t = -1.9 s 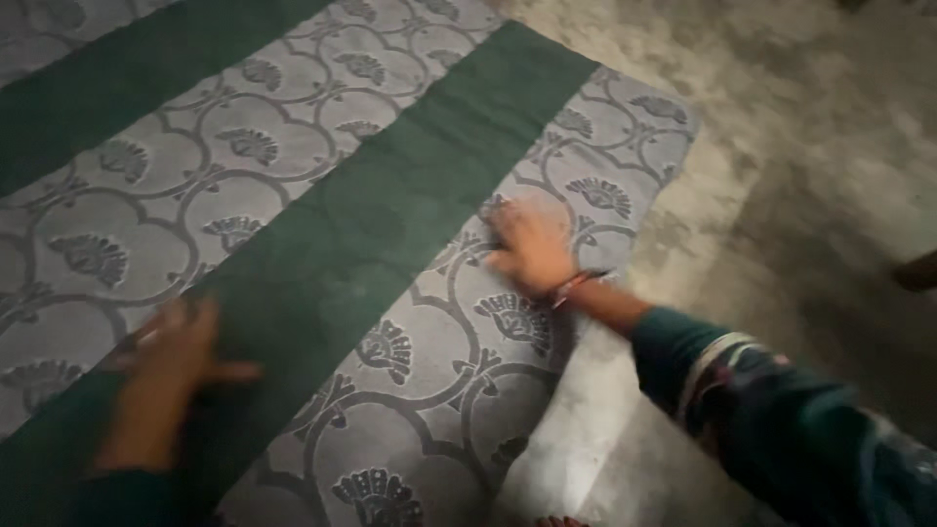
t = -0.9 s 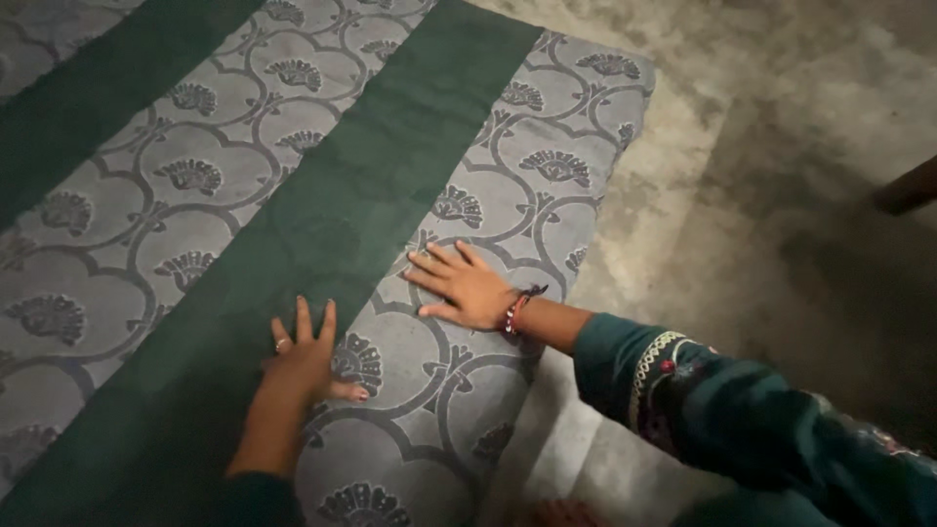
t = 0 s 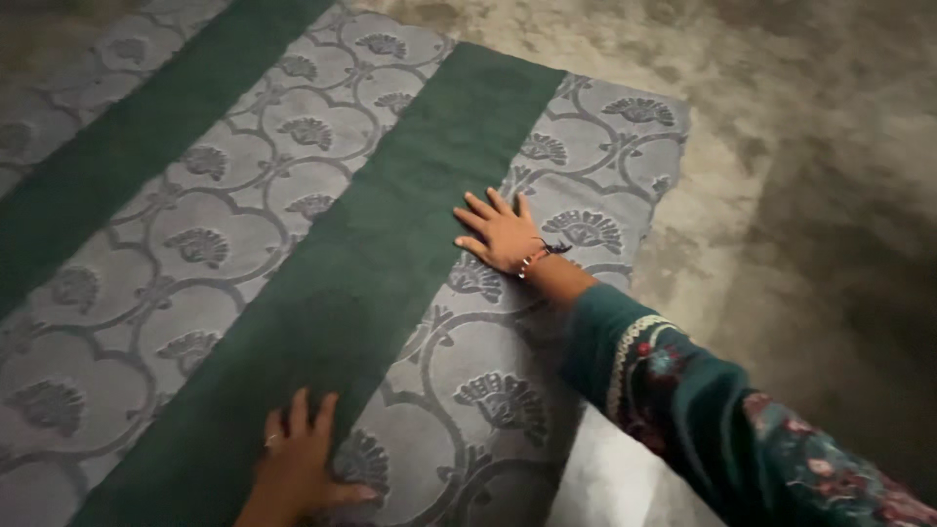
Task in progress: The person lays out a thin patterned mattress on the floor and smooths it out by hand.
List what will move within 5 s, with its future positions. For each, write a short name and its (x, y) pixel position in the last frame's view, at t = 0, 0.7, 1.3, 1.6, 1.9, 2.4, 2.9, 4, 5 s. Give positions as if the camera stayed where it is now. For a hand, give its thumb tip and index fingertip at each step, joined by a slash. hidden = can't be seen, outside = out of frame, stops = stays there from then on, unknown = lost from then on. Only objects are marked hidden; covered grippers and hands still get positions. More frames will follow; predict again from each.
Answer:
green and grey patterned mattress: (307, 271) (307, 271) (307, 271) (307, 271) (307, 271) (307, 271) (353, 247) (329, 266) (263, 329)
left hand: (367, 500)/(329, 394) (369, 469)/(332, 395) (394, 476)/(355, 383) (388, 468)/(345, 377) (387, 437)/(345, 360) (405, 359)/(367, 282) (405, 362)/(364, 288) (398, 374)/(358, 296) (399, 342)/(357, 278)
right hand: (458, 244)/(458, 211) (589, 199)/(610, 160) (600, 177)/(645, 139) (525, 304)/(521, 255) (620, 201)/(648, 172) (509, 326)/(489, 288) (602, 220)/(609, 228) (588, 228)/(580, 243) (571, 265)/(574, 272)

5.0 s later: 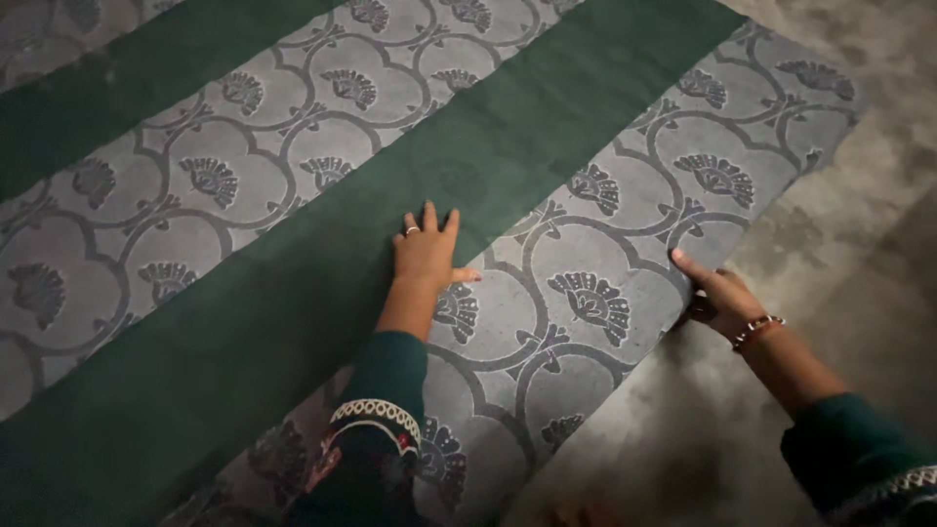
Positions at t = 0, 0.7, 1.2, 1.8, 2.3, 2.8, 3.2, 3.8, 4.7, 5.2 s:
green and grey patterned mattress: (359, 234) (316, 268) stops
left hand: (477, 282)/(453, 209) (359, 319)/(301, 246) (336, 357)/(316, 258) (318, 357)/(288, 276) (334, 291)/(300, 236) (406, 274)/(371, 196) (404, 279)/(364, 198) (410, 293)/(370, 214) (397, 266)/(352, 218) (471, 170)/(418, 152)
right hand: (679, 255)/(676, 265) (437, 378)/(414, 345) (678, 203)/(710, 181) (562, 180)/(596, 146) (678, 214)/(708, 175) (433, 220)/(425, 185) (616, 122)/(634, 92) (529, 147)/(541, 114) (731, 129)/(767, 101) (763, 145)/(849, 131)

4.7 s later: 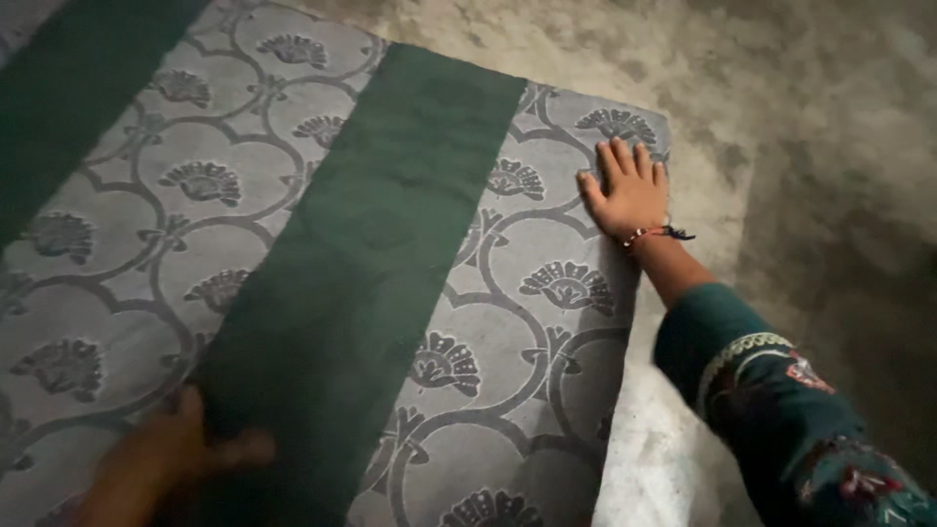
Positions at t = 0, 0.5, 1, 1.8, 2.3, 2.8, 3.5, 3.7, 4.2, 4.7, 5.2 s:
green and grey patterned mattress: (315, 278) (315, 278) (371, 249) (373, 275) (303, 300) (303, 300) (303, 300) (303, 300) (303, 300) (306, 291) (321, 297)
left hand: (265, 439)/(183, 390) (323, 292)/(246, 289) (357, 310)/(299, 313) (367, 348)/(306, 349) (354, 363)/(301, 358) (348, 363)/(287, 364) stops
right hand: (581, 177)/(603, 141) (615, 189)/(680, 158) (658, 181)/(678, 220) (671, 211)/(663, 222) (385, 363)/(357, 335) (508, 179)/(523, 155) (298, 296)/(273, 261) (371, 198)/(372, 165) (571, 187)/(582, 166) (569, 157)/(596, 181) (585, 157)/(606, 182)

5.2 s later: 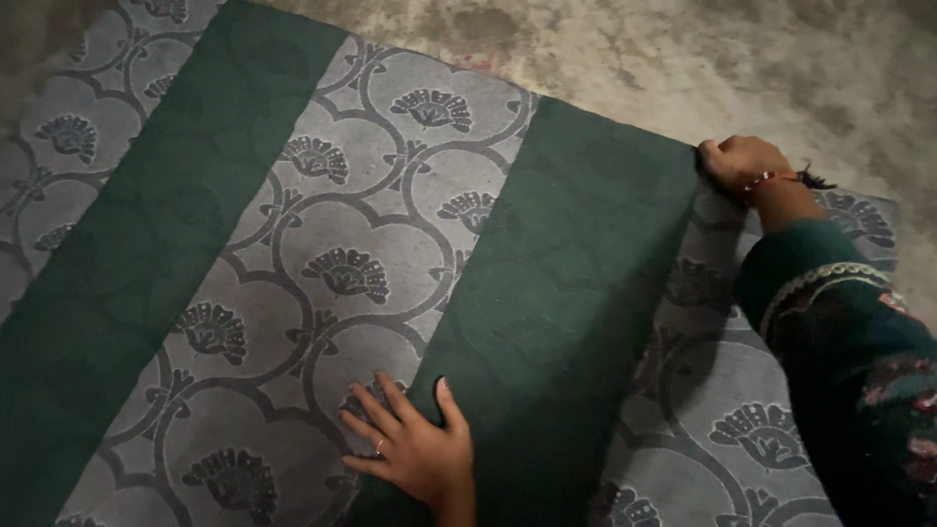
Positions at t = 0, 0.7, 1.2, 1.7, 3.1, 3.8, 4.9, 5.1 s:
green and grey patterned mattress: (403, 300) (395, 296) (394, 308) (251, 442) stops
left hand: (439, 382)/(376, 375) (427, 387)/(366, 381) (433, 394)/(368, 390) (422, 410)/(358, 406) (362, 243)/(313, 228) outside (348, 468)/(283, 375) (361, 471)/(308, 366)
right hand: (707, 143)/(729, 173) (688, 135)/(702, 158) (663, 125)/(681, 140) (560, 258)/(553, 224) (578, 169)/(587, 130) (674, 227)/(705, 186) (449, 416)/(431, 360) (469, 385)/(453, 337)

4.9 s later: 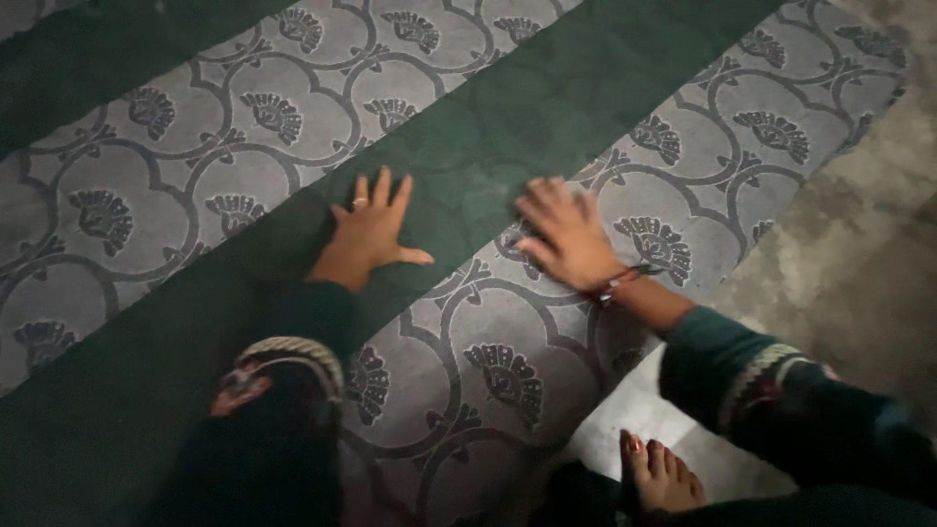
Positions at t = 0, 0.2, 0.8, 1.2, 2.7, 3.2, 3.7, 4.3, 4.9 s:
left hand: (428, 266)/(403, 179) (437, 273)/(421, 183) (433, 271)/(420, 179) (432, 262)/(415, 174) (476, 268)/(462, 177) (476, 272)/(464, 180) (477, 273)/(460, 180) (474, 277)/(460, 183) (479, 279)/(466, 185)
right hand: (523, 248)/(523, 200) (547, 230)/(545, 191) (557, 263)/(554, 216) (677, 214)/(690, 177) (615, 221)/(617, 185) (589, 235)/(595, 188) (692, 182)/(709, 152) (530, 234)/(522, 194) (606, 467)/(615, 456)

